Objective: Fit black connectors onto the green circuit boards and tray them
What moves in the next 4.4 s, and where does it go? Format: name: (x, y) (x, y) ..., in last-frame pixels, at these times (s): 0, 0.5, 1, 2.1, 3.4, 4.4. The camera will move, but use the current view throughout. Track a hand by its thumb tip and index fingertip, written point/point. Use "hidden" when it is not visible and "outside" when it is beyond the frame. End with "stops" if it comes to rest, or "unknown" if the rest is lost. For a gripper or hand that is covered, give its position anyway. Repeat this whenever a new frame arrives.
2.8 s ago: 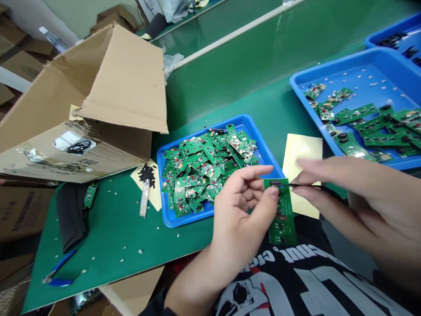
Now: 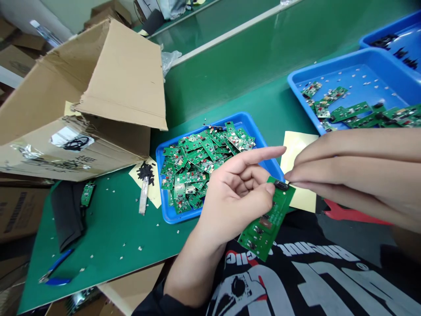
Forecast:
green circuit board: (266, 221) (253, 210) (241, 153) (236, 144) (248, 142) (269, 148)
black foam strip: (279, 183) (280, 187) (274, 164) (277, 161) (249, 168) (255, 172)
left hand: (290, 187)/(291, 159) (282, 186)/(288, 146) (298, 190)/(253, 140) (267, 171)/(271, 162) (274, 177)/(258, 161) (283, 186)/(269, 155)

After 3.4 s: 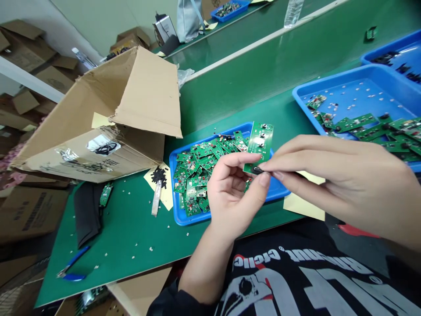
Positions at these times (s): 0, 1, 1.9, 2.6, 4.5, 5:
green circuit board: (259, 147) (277, 153) (275, 152) (266, 136) (264, 142) (265, 144)
black foam strip: (260, 169) (265, 173) (269, 173) (277, 164) (289, 161) (289, 168)
left hand: (282, 176)/(268, 163) (289, 185)/(277, 158) (299, 195)/(273, 168) (276, 171)/(278, 168) (269, 170)/(281, 166) (272, 174)/(285, 173)

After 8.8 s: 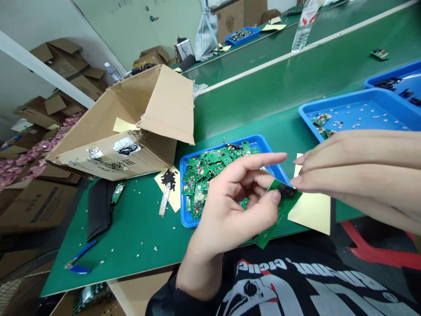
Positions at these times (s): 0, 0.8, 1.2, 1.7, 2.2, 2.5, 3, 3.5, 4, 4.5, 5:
green circuit board: (276, 213) (270, 224) (267, 217) (259, 163) (247, 163) (245, 159) (254, 159) (263, 158) (266, 159) (263, 161) (263, 161)
black foam strip: (287, 190) (288, 200) (291, 201) (286, 161) (271, 175) (274, 173) (278, 180) (278, 188) (282, 193) (283, 194) (279, 192)
left hand: (306, 202)/(295, 166) (297, 219)/(301, 172) (281, 183)/(288, 160) (237, 181)/(233, 146) (279, 185)/(265, 156) (279, 181)/(271, 153) (281, 192)/(278, 156) (301, 204)/(276, 160) (307, 211)/(282, 187) (305, 213)/(284, 194) (302, 207)/(288, 187)
right hand: (333, 184)/(294, 184) (305, 184)/(292, 203) (298, 197)/(287, 206) (301, 155)/(285, 163) (302, 173)/(274, 173) (293, 171)/(276, 177) (305, 166)/(283, 176) (307, 182)/(294, 200) (312, 179)/(296, 198) (315, 182)/(274, 178) (296, 170)/(283, 176)

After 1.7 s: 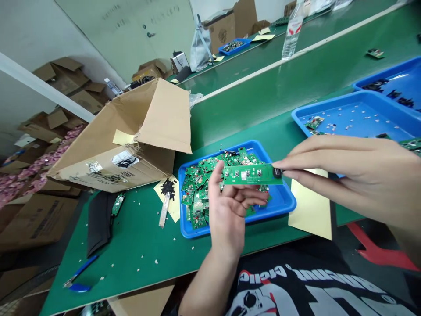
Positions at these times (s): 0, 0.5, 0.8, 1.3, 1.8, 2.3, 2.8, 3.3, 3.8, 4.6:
green circuit board: (252, 175) (240, 174) (238, 171) (247, 171) (254, 170) (257, 172) stops
black foam strip: (277, 172) (264, 186) (266, 184) (270, 191) (269, 200) (273, 205) stops
left hand: (230, 195)/(227, 156) (273, 195)/(255, 169) (273, 191)/(260, 166) (275, 202)/(267, 169) (293, 215)/(264, 174) (298, 223)/(272, 201) (297, 225)/(274, 207) (294, 218)/(277, 200) (300, 218)/(279, 212) (296, 217)/(270, 210)
right hand: (290, 166)/(276, 174) (292, 184)/(266, 185) (283, 182)/(268, 188) (294, 177)/(275, 187) (296, 194)/(286, 212) (300, 191)/(287, 210) (304, 194)/(265, 191) (286, 182)/(273, 189) (302, 193)/(287, 208) (303, 186)/(286, 201)

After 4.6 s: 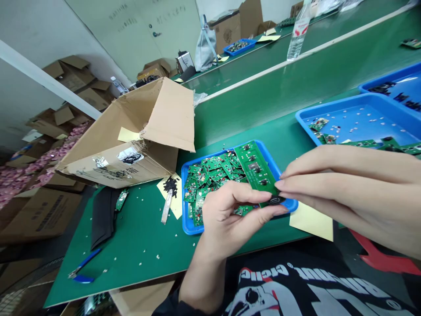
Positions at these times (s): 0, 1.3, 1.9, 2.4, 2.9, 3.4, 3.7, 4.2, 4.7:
green circuit board: (259, 171) (253, 160) (252, 159) (248, 160) (255, 151) (254, 156) (253, 162) hidden hidden
black foam strip: (275, 200) (265, 187) hidden hidden (263, 180) (266, 184) (267, 185) hidden hidden
left hand: (297, 213)/(273, 206) (277, 192)/(256, 195) (269, 186)/(276, 188) (271, 186)/(264, 173) (266, 186)/(259, 180) (268, 188)/(265, 175) (264, 190)/(266, 167) (281, 190)/(287, 159) (257, 195)/(256, 193)
right hand: (305, 183)/(288, 197) (273, 178)/(267, 187) (273, 170)/(279, 189) (272, 173)/(268, 186) (270, 183)/(269, 185) (270, 181)/(267, 189) (270, 185)/(266, 191) (277, 170)/(268, 174) (366, 164)/(371, 169)

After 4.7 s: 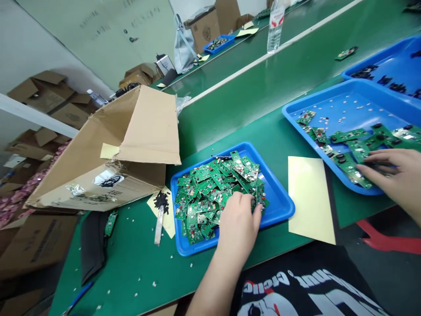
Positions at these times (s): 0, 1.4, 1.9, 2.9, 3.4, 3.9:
yellow backing sheet: (310, 198) (316, 190) (316, 188) (305, 200) (307, 201) (308, 203)
black foam strip: hidden (334, 195) (331, 193) (332, 206) (257, 167) (204, 110)
left hand: (252, 205)/(251, 203) (335, 239)/(337, 231) (335, 236)/(335, 232) (302, 205)/(308, 210) (209, 151)/(213, 155) (198, 170)/(192, 171)
right hand: (360, 158)/(366, 163) (345, 230)/(333, 238) (343, 228)/(335, 241) (329, 230)/(341, 241) unknown

